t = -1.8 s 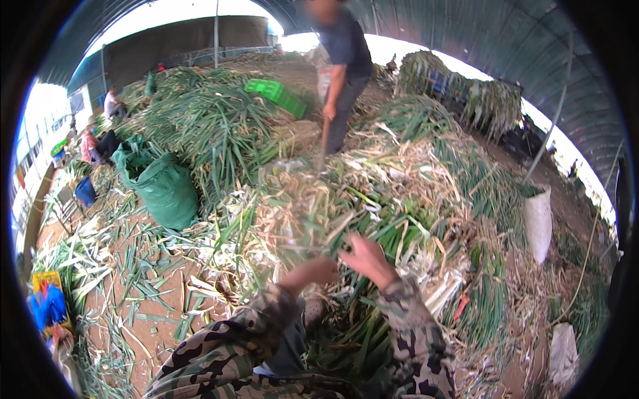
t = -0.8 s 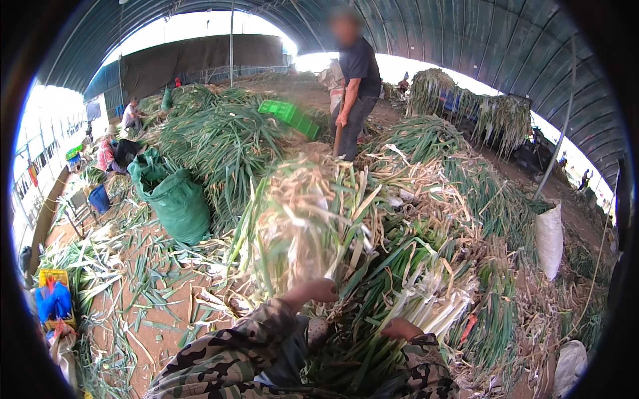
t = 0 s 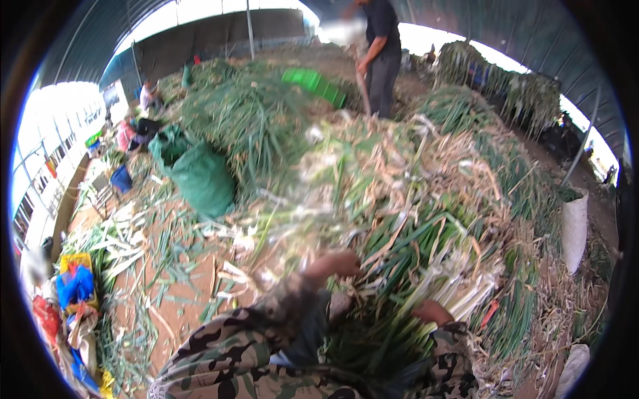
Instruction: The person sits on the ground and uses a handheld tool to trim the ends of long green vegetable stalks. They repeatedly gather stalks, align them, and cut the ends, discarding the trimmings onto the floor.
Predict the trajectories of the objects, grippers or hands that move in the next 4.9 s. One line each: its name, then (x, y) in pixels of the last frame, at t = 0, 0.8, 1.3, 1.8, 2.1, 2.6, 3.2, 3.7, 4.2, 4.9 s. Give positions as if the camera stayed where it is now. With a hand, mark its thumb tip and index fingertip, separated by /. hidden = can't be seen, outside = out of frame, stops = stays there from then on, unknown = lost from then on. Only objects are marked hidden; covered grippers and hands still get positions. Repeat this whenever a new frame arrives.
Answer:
small trimming knife: (361, 272) (366, 270) (363, 270) (374, 271) (376, 274) (379, 277) (382, 282) (379, 270) hidden hidden
left hand: (362, 274)/(353, 275) (365, 273)/(356, 274) (362, 272)/(352, 276) (374, 274)/(364, 273) (372, 281)/(369, 276) (378, 284)/(373, 279) (374, 278)/(371, 278) (373, 271)/(369, 265) (391, 270)/(387, 260) (381, 275)/(377, 263)
right hand: (412, 314)/(417, 315) (418, 314)/(422, 319) (416, 314)/(422, 320) (416, 283)/(429, 271) (373, 180)/(394, 142) (359, 131)/(378, 97) (400, 318)/(407, 317) (406, 280)/(420, 271) (307, 203)/(318, 163) (342, 213)/(347, 179)

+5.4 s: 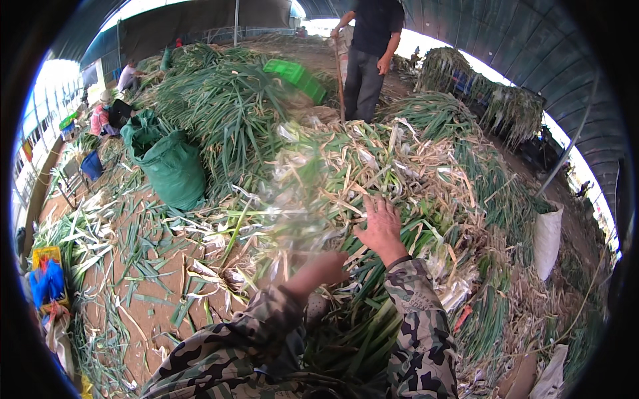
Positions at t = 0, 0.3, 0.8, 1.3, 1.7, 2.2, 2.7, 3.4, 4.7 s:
left hand: (345, 272)/(342, 260) (342, 261)/(337, 238) (311, 232)/(291, 211) (335, 262)/(331, 261) (345, 277)/(339, 271) (339, 288)/(337, 278) (345, 283)/(336, 277) (341, 283)/(332, 275) (332, 278)/(324, 275)
right hand: (352, 226)/(365, 193) (343, 225)/(353, 192) (383, 232)/(397, 206) (389, 324)/(398, 320) (361, 250)/(374, 222) (333, 231)/(345, 228) (375, 324)/(383, 325) (387, 321)/(391, 324) (389, 318)/(393, 320)

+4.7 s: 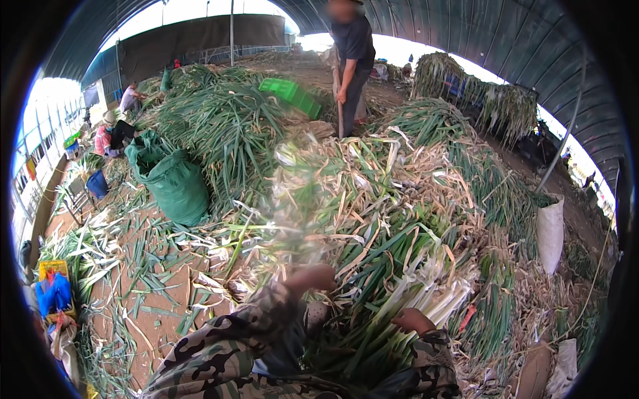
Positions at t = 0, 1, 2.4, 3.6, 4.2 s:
left hand: (333, 284)/(326, 282) (335, 283)/(325, 287) (335, 282)/(326, 281) (354, 294)/(350, 288) (353, 294)/(349, 287)

